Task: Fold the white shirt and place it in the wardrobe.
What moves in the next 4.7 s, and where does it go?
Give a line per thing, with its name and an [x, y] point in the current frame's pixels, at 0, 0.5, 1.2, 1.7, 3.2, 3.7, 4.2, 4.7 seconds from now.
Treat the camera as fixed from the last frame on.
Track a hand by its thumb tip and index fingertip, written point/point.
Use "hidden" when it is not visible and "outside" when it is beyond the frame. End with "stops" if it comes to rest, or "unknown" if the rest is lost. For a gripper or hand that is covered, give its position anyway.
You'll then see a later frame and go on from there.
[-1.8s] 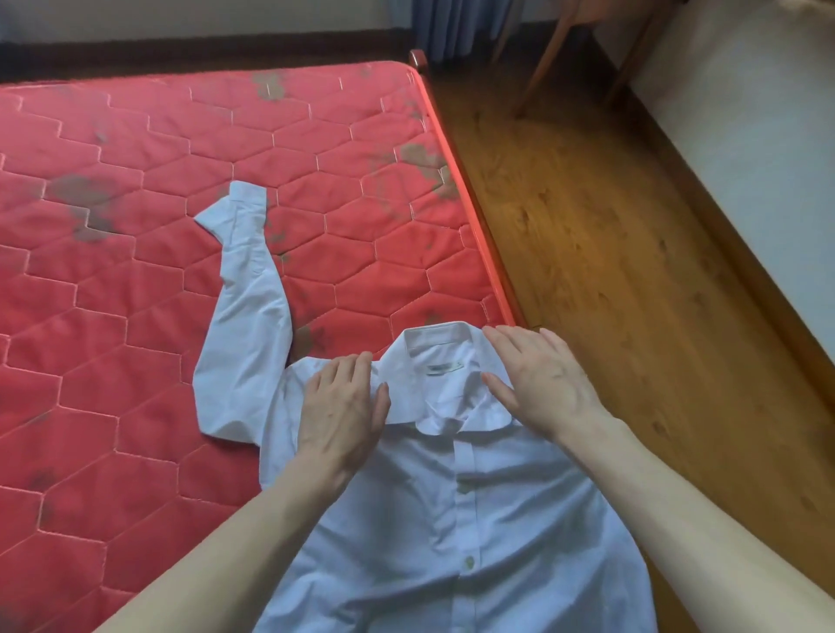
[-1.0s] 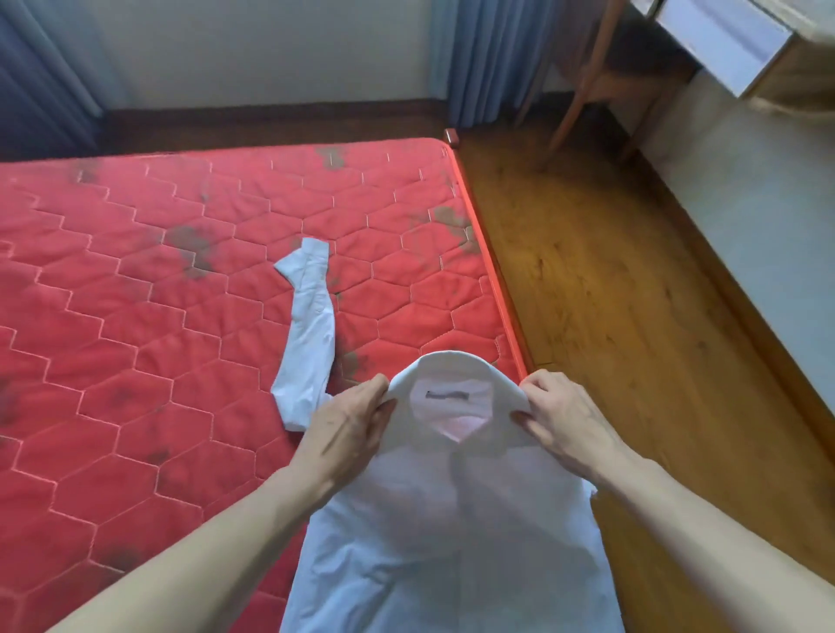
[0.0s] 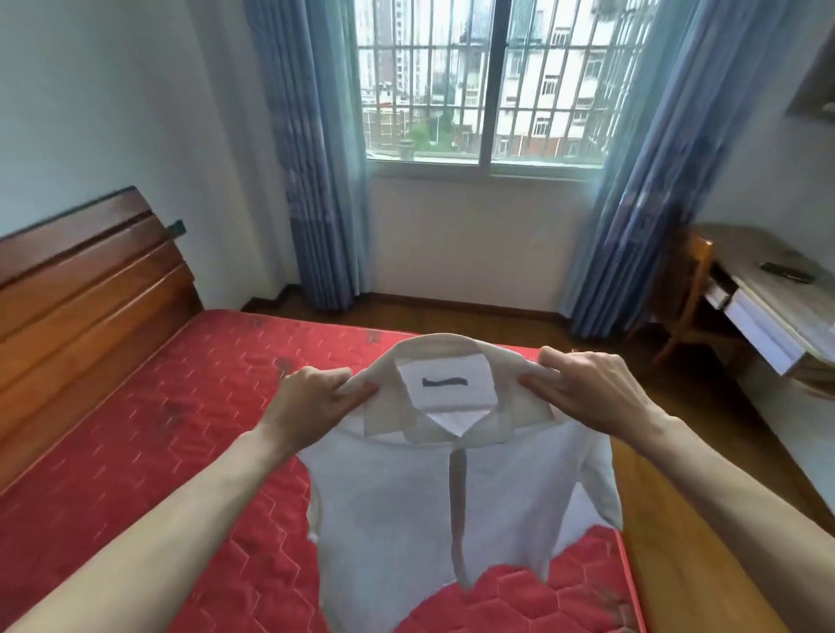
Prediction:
white shirt: [457, 496] [242, 507] [263, 461] [274, 409] [358, 550] [364, 561] stops
left hand: [373, 385]/[328, 406] [251, 367]/[199, 384] [236, 314]/[218, 323] [237, 353]/[209, 372] [327, 459]/[327, 454] [369, 513]/[370, 485] [379, 513]/[385, 489] [432, 525]/[438, 506]
right hand: [525, 376]/[547, 375] [423, 384]/[447, 415] [453, 346]/[458, 363] [429, 386]/[431, 396] [428, 475]/[425, 466] [383, 501]/[400, 480] [409, 489]/[413, 482] [468, 575]/[482, 548]

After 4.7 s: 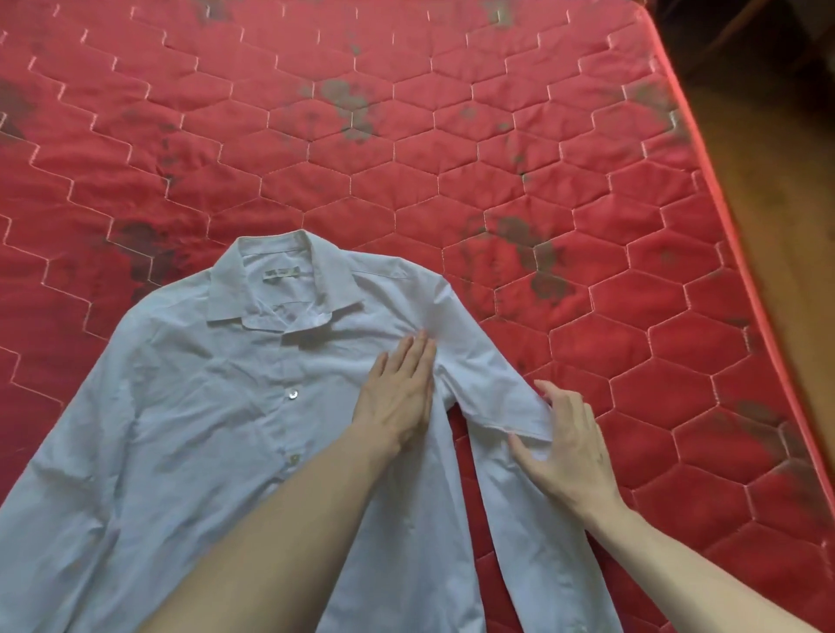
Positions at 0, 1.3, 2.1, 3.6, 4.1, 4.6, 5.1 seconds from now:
white shirt: [294, 470] [349, 400] [308, 471] [308, 471] [308, 471] [259, 462] [229, 459]
left hand: [425, 372]/[428, 333] [468, 327]/[450, 289] [468, 366]/[455, 319] [240, 442]/[264, 398] [20, 461]/[7, 435] outside outside
right hand: [512, 445]/[532, 391] [771, 348]/[814, 362] [599, 332]/[596, 297] [245, 395]/[263, 349] [194, 394]/[198, 351] [117, 404]/[159, 348] [78, 358]/[52, 329]

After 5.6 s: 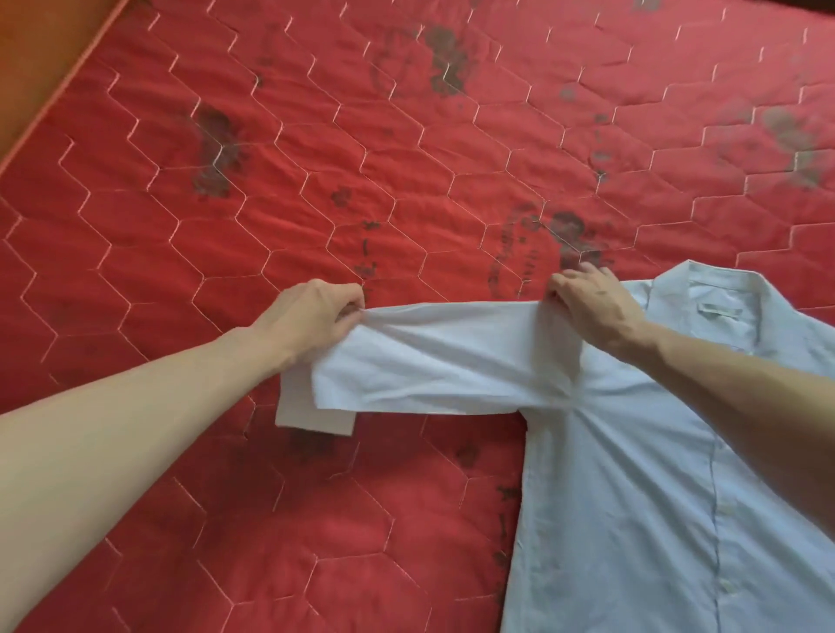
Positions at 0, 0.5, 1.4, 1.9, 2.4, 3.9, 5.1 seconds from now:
white shirt: [691, 489] [678, 470] [601, 421] [639, 430] [725, 498] [704, 491] [680, 475]
left hand: [360, 313]/[356, 318] [259, 308]/[273, 304] [241, 289]/[223, 295] [290, 274]/[275, 280] [542, 375]/[545, 315] [602, 300]/[606, 291] [566, 303]/[571, 273]
right hand: [556, 293]/[559, 298] [577, 275]/[566, 277] [422, 331]/[431, 284] [391, 277]/[410, 257] [562, 325]/[542, 328] outside [816, 379]/[817, 349]

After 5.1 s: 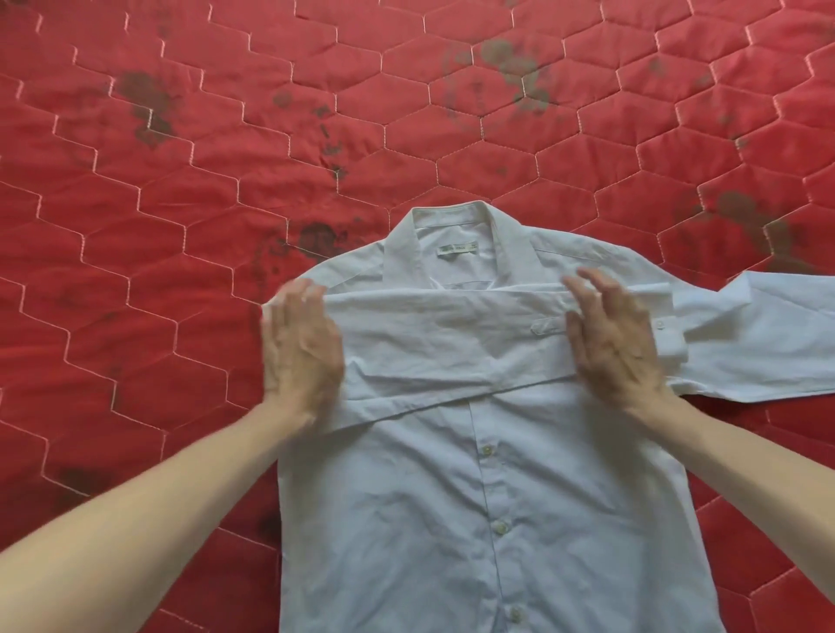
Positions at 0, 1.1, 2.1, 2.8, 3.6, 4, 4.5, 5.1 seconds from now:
white shirt: [489, 457] [475, 449] [453, 444] [483, 446] [483, 446] [526, 396] hidden hidden
left hand: [321, 327]/[316, 293] [265, 353]/[267, 370] [260, 409]/[259, 401] [337, 426]/[312, 376] [680, 364]/[671, 312] [680, 347]/[662, 287] unknown
right hand: [575, 311]/[573, 278] [347, 328]/[337, 296] [279, 354]/[245, 335] [393, 330]/[385, 287] outside outside unknown

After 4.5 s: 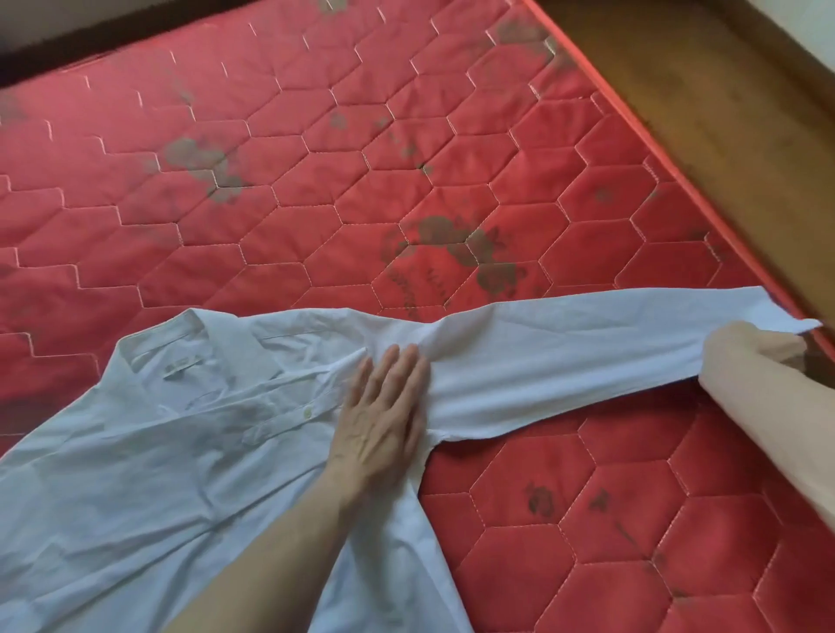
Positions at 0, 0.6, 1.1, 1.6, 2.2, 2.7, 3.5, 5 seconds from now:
white shirt: hidden hidden [223, 596] [254, 585] [288, 552] [309, 543] stops

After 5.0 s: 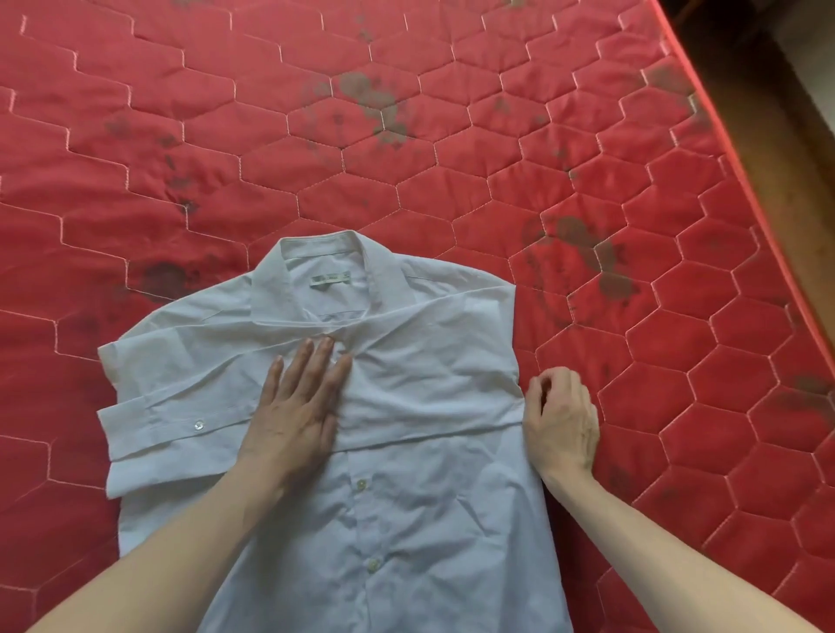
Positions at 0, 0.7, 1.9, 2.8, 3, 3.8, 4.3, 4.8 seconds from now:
white shirt: [352, 476] [352, 476] [352, 476] [352, 476] [352, 476] [352, 476] [369, 483] [364, 434]
left hand: [325, 412]/[340, 353] [245, 409]/[224, 365] [287, 542]/[278, 483] outside outside outside outside outside
right hand: [541, 381]/[540, 390] [456, 331]/[480, 291] [381, 460]/[383, 406] outside/[535, 597] outside/[563, 629] outside outside [556, 580]/[543, 587]

